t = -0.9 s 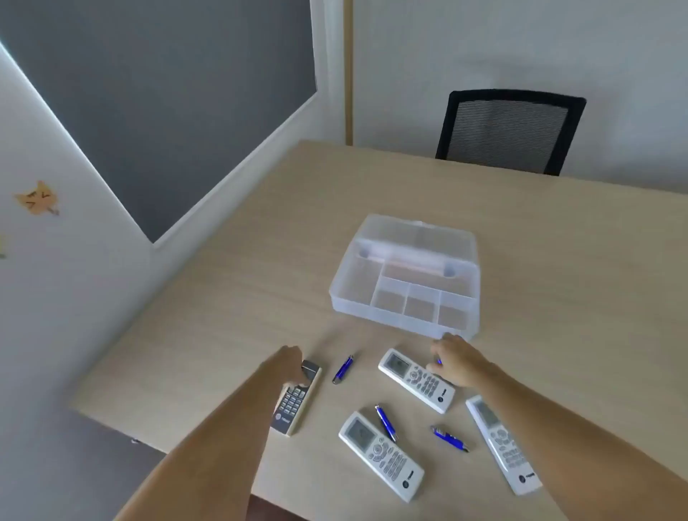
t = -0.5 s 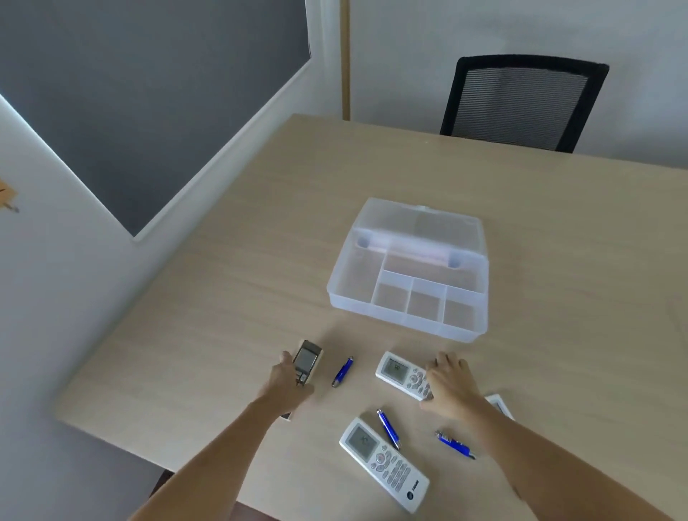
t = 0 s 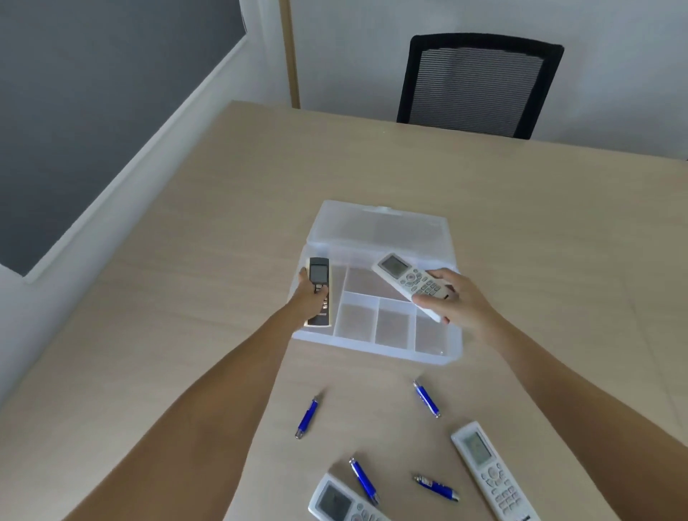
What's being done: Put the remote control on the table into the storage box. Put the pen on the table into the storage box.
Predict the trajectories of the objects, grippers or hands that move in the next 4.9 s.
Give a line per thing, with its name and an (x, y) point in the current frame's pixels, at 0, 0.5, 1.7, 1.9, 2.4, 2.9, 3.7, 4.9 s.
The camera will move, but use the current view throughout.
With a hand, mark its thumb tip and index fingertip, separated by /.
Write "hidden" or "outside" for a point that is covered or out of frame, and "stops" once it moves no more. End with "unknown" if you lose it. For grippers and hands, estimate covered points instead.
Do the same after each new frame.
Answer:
dark-faced remote control: (318, 291) (327, 308) stops
white remote control: (414, 285) (387, 290) (382, 292) (382, 292) (382, 292) hidden hidden hidden
white remote control: (349, 509) (349, 509) outside (369, 457) (329, 280) (338, 286) (386, 288) (385, 285)
white remote control: (495, 476) (495, 476) (494, 471) (511, 437) (416, 278) (382, 289) hidden hidden
blue pen: (307, 417) (307, 417) (307, 417) (307, 417) (307, 417) (307, 417) (307, 417) (365, 485)
blue pen: (427, 400) (427, 400) (427, 400) (427, 400) (427, 400) (427, 400) (427, 400) (434, 476)
left hand: (323, 289)/(311, 272) (314, 317)/(311, 309) outside/(354, 499) (341, 489)/(352, 455) (336, 308)/(314, 286) (339, 310)/(321, 286) (378, 274)/(375, 282) (333, 512)/(355, 489)
right hand: (414, 302)/(419, 279) (400, 289)/(398, 281) (495, 516)/(509, 483) (515, 481)/(522, 456) (442, 279)/(436, 271) (400, 288)/(394, 293) (453, 312)/(463, 280) (438, 487)/(434, 475)

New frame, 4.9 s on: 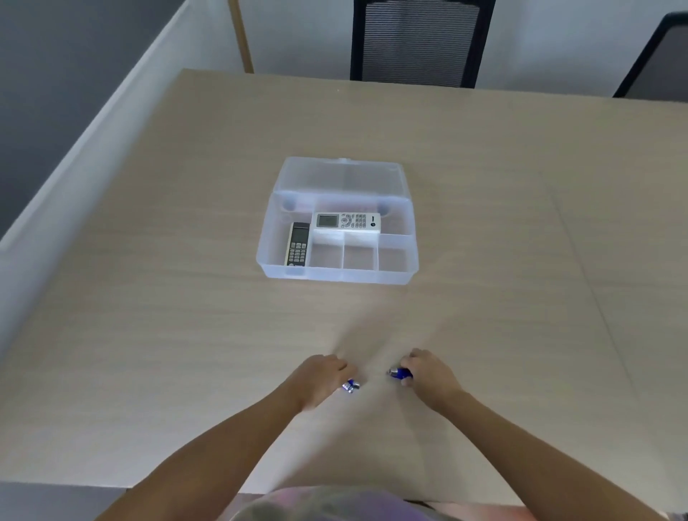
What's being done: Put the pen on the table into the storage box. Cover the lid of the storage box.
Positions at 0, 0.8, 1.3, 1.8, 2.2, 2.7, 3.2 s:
blue pen: (346, 386) (322, 263) (356, 269) (383, 274) (383, 274) (383, 274) hidden
blue pen: (353, 385) (328, 264) (362, 270) (390, 275) (390, 275) (390, 275) hidden
blue pen: (403, 372) (383, 257) (393, 265) (402, 273) (402, 273) (402, 273) hidden
blue pen: (400, 375) (381, 264) (389, 270) (396, 275) (396, 275) (396, 275) hidden
translucent storage box lid: (342, 177) (342, 177) (342, 177) (343, 176) (349, 148) (340, 223) (339, 230)
left hand: (320, 410)/(337, 387) (333, 267)/(332, 264) (402, 252)/(404, 262) (337, 244)/(313, 222) (325, 261)/(273, 229) (242, 231)/(255, 246) (302, 270)/(263, 259)
right hand: (406, 376)/(403, 370) (383, 266)/(386, 258) (407, 218)/(411, 223) (397, 196)/(406, 197) (397, 192)/(407, 181) (402, 229)/(413, 234) (377, 268)/(409, 254)

